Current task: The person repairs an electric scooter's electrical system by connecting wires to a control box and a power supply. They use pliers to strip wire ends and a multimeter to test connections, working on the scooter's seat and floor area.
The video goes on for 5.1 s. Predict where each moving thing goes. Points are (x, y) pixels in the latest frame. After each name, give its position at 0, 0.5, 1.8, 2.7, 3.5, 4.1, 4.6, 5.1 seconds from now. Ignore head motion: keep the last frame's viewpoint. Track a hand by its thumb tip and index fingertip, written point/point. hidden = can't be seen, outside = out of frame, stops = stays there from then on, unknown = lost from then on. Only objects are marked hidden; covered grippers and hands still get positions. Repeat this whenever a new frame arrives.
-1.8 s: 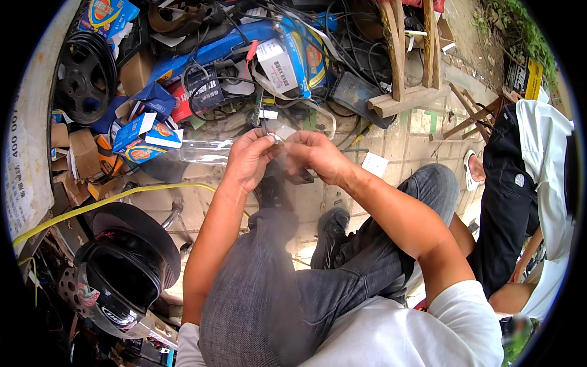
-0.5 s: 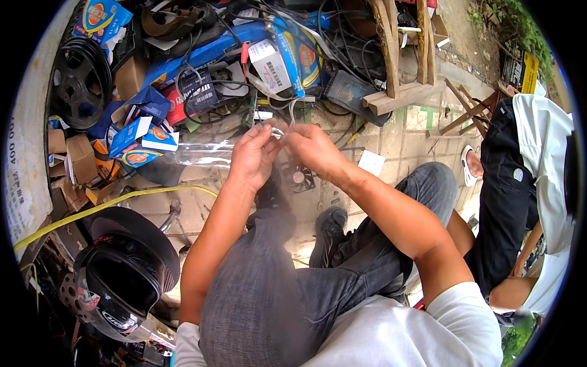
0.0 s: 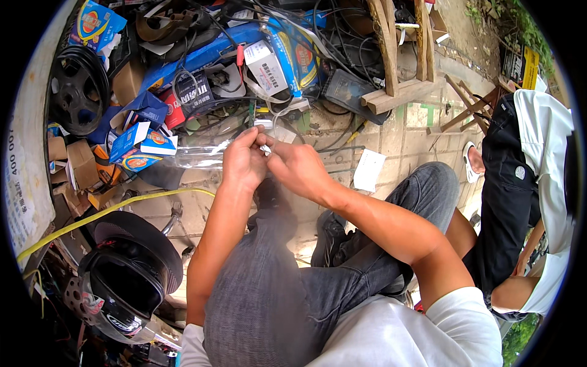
black charger case with circuit board: hidden hidden outside outside (286, 106) (352, 72) (348, 65) (368, 71)
black plastic charger lid: hidden hidden outside outside (258, 116) (215, 112) (208, 66) (208, 66)
small black cooling fan with wire: hidden hidden hidden hidden hidden (349, 136) (347, 132) (283, 111)
left hand: (253, 127)/(260, 126) (184, 93)/(204, 89) (280, 155)/(277, 132) (238, 109)/(234, 108) (276, 144)/(259, 79) (192, 122)/(229, 76) (323, 152)/(329, 117) (261, 123)/(245, 97)
right hand: (273, 158)/(276, 160) (286, 173)/(282, 182) (291, 145)/(285, 143) outside (310, 152)/(295, 81) (381, 110)/(347, 76) (372, 103)/(335, 74) (391, 108)/(359, 73)

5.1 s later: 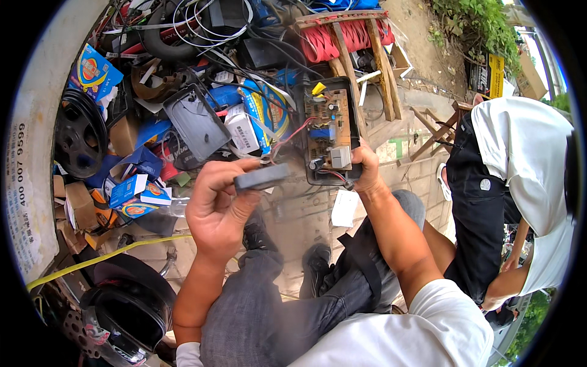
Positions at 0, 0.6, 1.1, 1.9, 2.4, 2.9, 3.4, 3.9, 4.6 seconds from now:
black charger case with circuit board: (328, 130) (320, 148) (303, 154) (310, 117) (304, 128) (304, 128) hidden hidden hidden
small black cooling fan with wire: (262, 176) (173, 147) (215, 150) (206, 178) (225, 179) (234, 176) (318, 211) hidden hidden
left hand: (247, 186)/(234, 167) (164, 149)/(167, 145) (272, 165)/(264, 150) (212, 174)/(206, 170) (211, 176)/(215, 172) (230, 189)/(234, 177) (297, 213)/(294, 203) unknown
right hand: (352, 157)/(323, 129) (329, 164)/(301, 138) (320, 179)/(299, 142) (324, 117)/(322, 93) (279, 187)/(271, 174) (287, 221)/(276, 209) (345, 210)/(333, 196) unknown

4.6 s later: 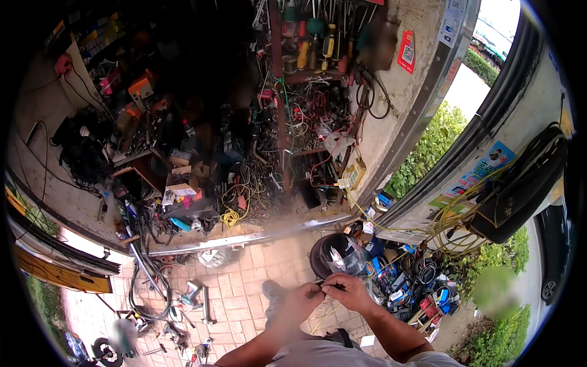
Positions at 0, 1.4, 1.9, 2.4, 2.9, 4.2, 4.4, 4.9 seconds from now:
small black cooling fan with wire: (322, 288) (184, 308) (185, 358) outside hidden outside outside outside
left hand: (323, 293)/(320, 292) (185, 311)/(190, 312) (179, 363)/(179, 362) outside outside outside outside outside
right hand: (325, 289)/(324, 286) (210, 111)/(205, 106) (178, 364)/(175, 365) (149, 364)/(153, 365) (173, 354)/(176, 353) outside outside outside

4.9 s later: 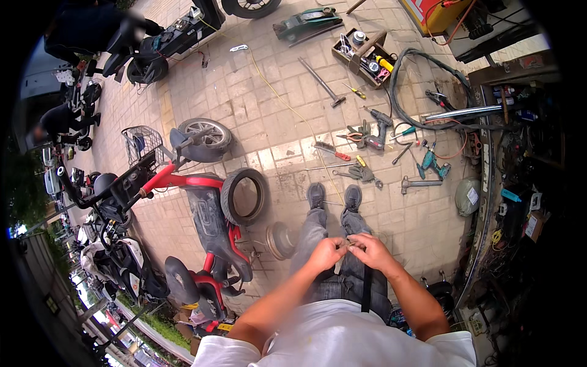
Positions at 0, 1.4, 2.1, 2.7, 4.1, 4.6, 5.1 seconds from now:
small black cooling fan with wire: (347, 244) hidden hidden (491, 267) (355, 227) (280, 158) (199, 86)
roll of black electrical tape: hidden hidden hidden hidden (358, 234) (289, 174) hidden
needle-nose pliers with orange handles: (350, 137) hidden hidden hidden (343, 140) (294, 119) (172, 68)
left hand: (346, 246)/(343, 246) (439, 295)/(434, 292) (488, 267)/(485, 268) (496, 277)/(492, 278) (361, 232)/(361, 231) (287, 168)/(290, 167) (185, 81)/(188, 81)
right hand: (354, 247)/(352, 238) (445, 298)/(440, 297) (490, 269)/(489, 266) (493, 272)/(488, 275) (354, 140)/(354, 135) (318, 128)/(319, 135) (199, 78)/(204, 79)

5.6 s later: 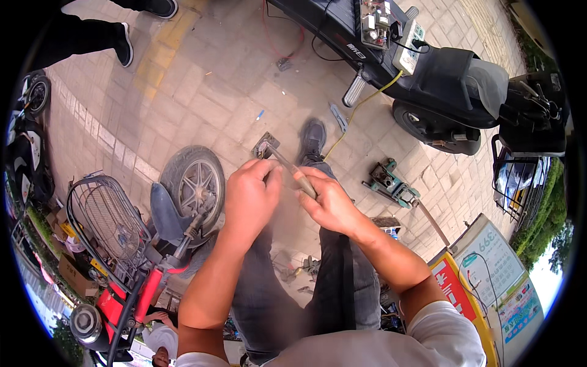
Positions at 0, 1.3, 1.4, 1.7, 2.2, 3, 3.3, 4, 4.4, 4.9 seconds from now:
small black cooling fan with wire: (266, 146) (268, 77) (269, 78) (266, 85) (262, 94) stops
small dusty square cooling fan: (284, 64) (284, 64) (284, 64) (284, 64) (284, 64) (283, 79) (282, 86) (287, 93) (289, 91) (279, 63)
roll of black electrical tape: hidden (262, 90) (262, 91) (261, 93) hidden hidden (257, 72) stops
needle-nose pliers with orange handles: (295, 172) (291, 83) (291, 83) (289, 85) (303, 96) (306, 85) (289, 74) (296, 79) (295, 77) (282, 85)
short wire with white connector: hidden hidden hidden hidden hidden (277, 66) (272, 77) (272, 79) (269, 79) (258, 66)
left hand: (277, 170)/(277, 165) (266, 77)/(268, 77) (267, 77)/(268, 79) (265, 80)/(267, 83) (260, 78)/(258, 64) (282, 64)/(280, 68) (275, 75)/(275, 79) (275, 77)/(276, 79) (271, 78)/(273, 80) (259, 64)/(263, 64)
right hand: (299, 194)/(295, 182) (290, 94)/(288, 94) (290, 94)/(288, 93) (289, 96)/(287, 95) (305, 103)/(310, 102) (304, 96)/(306, 93) (284, 87)/(286, 86) (293, 88)/(294, 95) (294, 87)/(295, 91) (288, 100)/(280, 98)

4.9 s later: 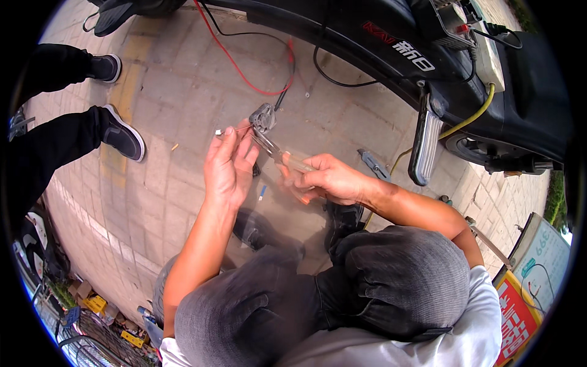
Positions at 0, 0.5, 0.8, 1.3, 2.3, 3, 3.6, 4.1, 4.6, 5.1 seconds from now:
small dusty square cooling fan: (263, 117) (279, 126) (282, 129) (284, 117) (275, 128) (279, 127) (377, 107) stops
needle-nose pliers with orange handles: (280, 156) (277, 142) (278, 142) (286, 140) (281, 150) (282, 150) (297, 150) (299, 156) (300, 159) (304, 159)
short wire with white connector: (229, 132) (244, 137) (246, 139) (257, 141) (267, 150) (266, 147) (266, 145) (258, 143) (258, 143) (261, 147)
left hand: (230, 128)/(237, 125) (244, 132)/(251, 134) (247, 135)/(256, 136) (240, 134)/(229, 125) (267, 149)/(265, 157) (285, 144)/(278, 154) (267, 149)/(270, 143) (256, 146)/(260, 145) (257, 147)/(258, 143) (261, 151)/(257, 144)
right hand: (295, 182)/(282, 179) (288, 161)/(273, 160) (286, 155)/(279, 166) (287, 155)/(293, 170) (282, 170)/(292, 178) (286, 165)/(294, 164) (298, 163)/(300, 160) (304, 175)/(299, 163) (303, 178)/(300, 167) (308, 175)/(302, 163)

